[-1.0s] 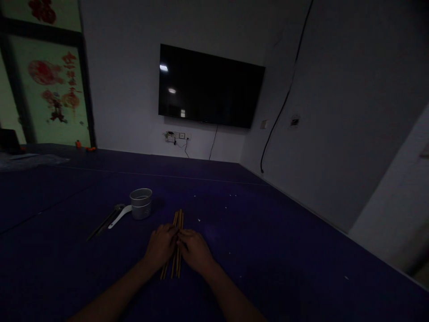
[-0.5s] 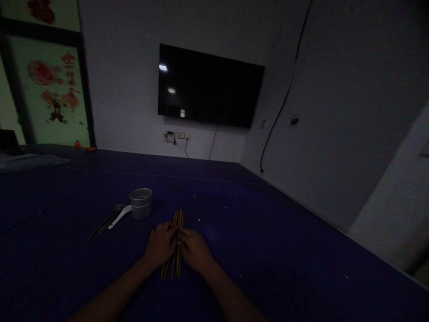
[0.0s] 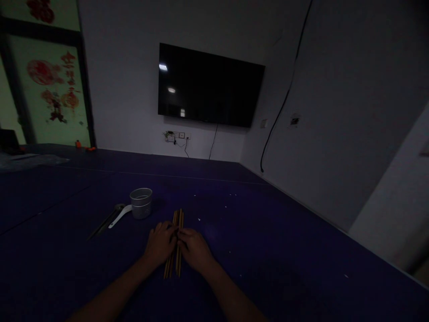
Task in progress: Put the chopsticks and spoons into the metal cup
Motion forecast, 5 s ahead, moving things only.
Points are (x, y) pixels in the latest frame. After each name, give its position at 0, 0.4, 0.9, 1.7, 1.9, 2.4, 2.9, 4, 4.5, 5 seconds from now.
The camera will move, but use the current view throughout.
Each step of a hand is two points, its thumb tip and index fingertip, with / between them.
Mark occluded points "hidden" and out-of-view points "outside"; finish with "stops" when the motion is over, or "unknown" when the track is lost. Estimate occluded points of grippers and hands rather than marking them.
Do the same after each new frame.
right hand: (179, 242)/(172, 240) (178, 244)/(172, 240) (182, 242)/(175, 232) stops

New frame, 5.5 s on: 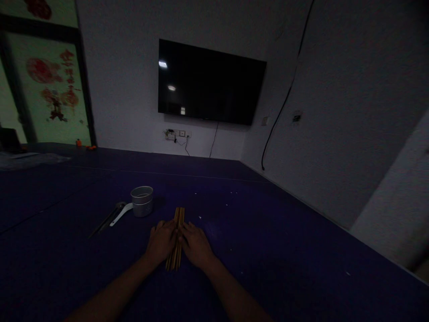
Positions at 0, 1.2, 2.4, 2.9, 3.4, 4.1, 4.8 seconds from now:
white soup spoon: (123, 211) (123, 211) (125, 210) (122, 206) (117, 192) (187, 224) (198, 219)
left hand: (175, 230)/(179, 225) (175, 230)/(178, 224) (122, 215)/(121, 217) (116, 212)/(115, 217) (114, 201)/(117, 199) (185, 232)/(189, 234) (182, 236)/(183, 226)
right hand: (180, 239)/(178, 227) (179, 238)/(177, 227) (185, 229)/(186, 241) (184, 229)/(186, 242) (184, 229)/(184, 241) (187, 227)/(184, 233) (197, 224)/(197, 218)

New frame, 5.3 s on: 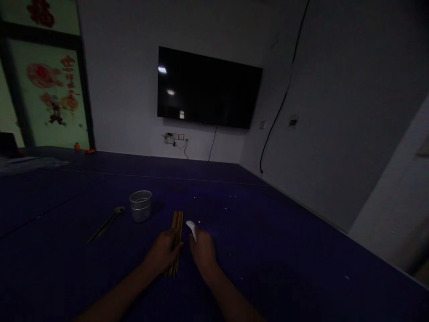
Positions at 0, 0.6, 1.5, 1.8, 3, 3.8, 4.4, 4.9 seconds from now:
right hand: (194, 236)/(194, 229) (192, 238)/(191, 232) (188, 238)/(188, 236) (187, 238)/(187, 234) (188, 238)/(185, 227) stops

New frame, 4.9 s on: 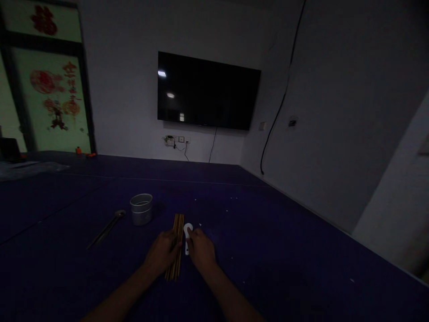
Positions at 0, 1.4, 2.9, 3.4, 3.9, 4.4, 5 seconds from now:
metal spoon with wide bowl: (111, 224) (112, 222) (192, 225) (203, 227) (199, 237) stops
left hand: (181, 243)/(183, 238) (115, 224)/(109, 231) (183, 241)/(185, 243) (183, 241)/(183, 245) stops
right hand: (190, 240)/(187, 228) (190, 236)/(188, 242) (188, 232)/(184, 242) (204, 225)/(200, 234) (199, 232)/(198, 242) (198, 235)/(197, 240) (199, 234)/(196, 236)

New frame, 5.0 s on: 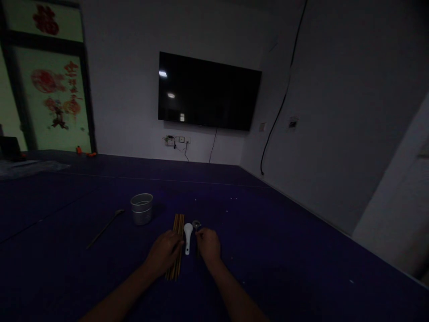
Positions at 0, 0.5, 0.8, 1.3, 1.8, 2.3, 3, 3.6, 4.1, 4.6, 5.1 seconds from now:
long thin metal spoon: (107, 227) (107, 227) (107, 227) (108, 225) (126, 217) (150, 207) (196, 221) (207, 236) (206, 237) stops
left hand: (182, 242)/(183, 247) (153, 218)/(153, 217) (116, 219)/(110, 221) (106, 227)/(102, 231) unknown
right hand: (199, 234)/(196, 236) (199, 231)/(197, 235) (199, 228)/(197, 234) (198, 231)/(196, 236) (198, 231)/(196, 237) (197, 226)/(193, 233) (195, 225)/(191, 230) (207, 230)/(203, 238) stops

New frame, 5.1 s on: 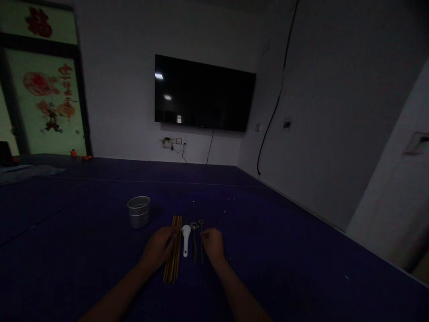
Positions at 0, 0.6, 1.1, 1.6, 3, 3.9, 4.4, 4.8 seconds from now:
metal cup: (139, 212) (139, 212) (139, 212) (139, 212) (197, 223) (219, 219) stops
left hand: (175, 236)/(180, 231) (176, 237)/(180, 233) (175, 236)/(180, 233) (143, 218)/(143, 205) unknown
right hand: (203, 234)/(199, 238) (203, 235)/(198, 238) (202, 235)/(198, 238) (202, 226)/(198, 229) (194, 230)/(209, 211) (211, 222)/(230, 213) (209, 222)/(232, 212) (209, 220)/(218, 210)

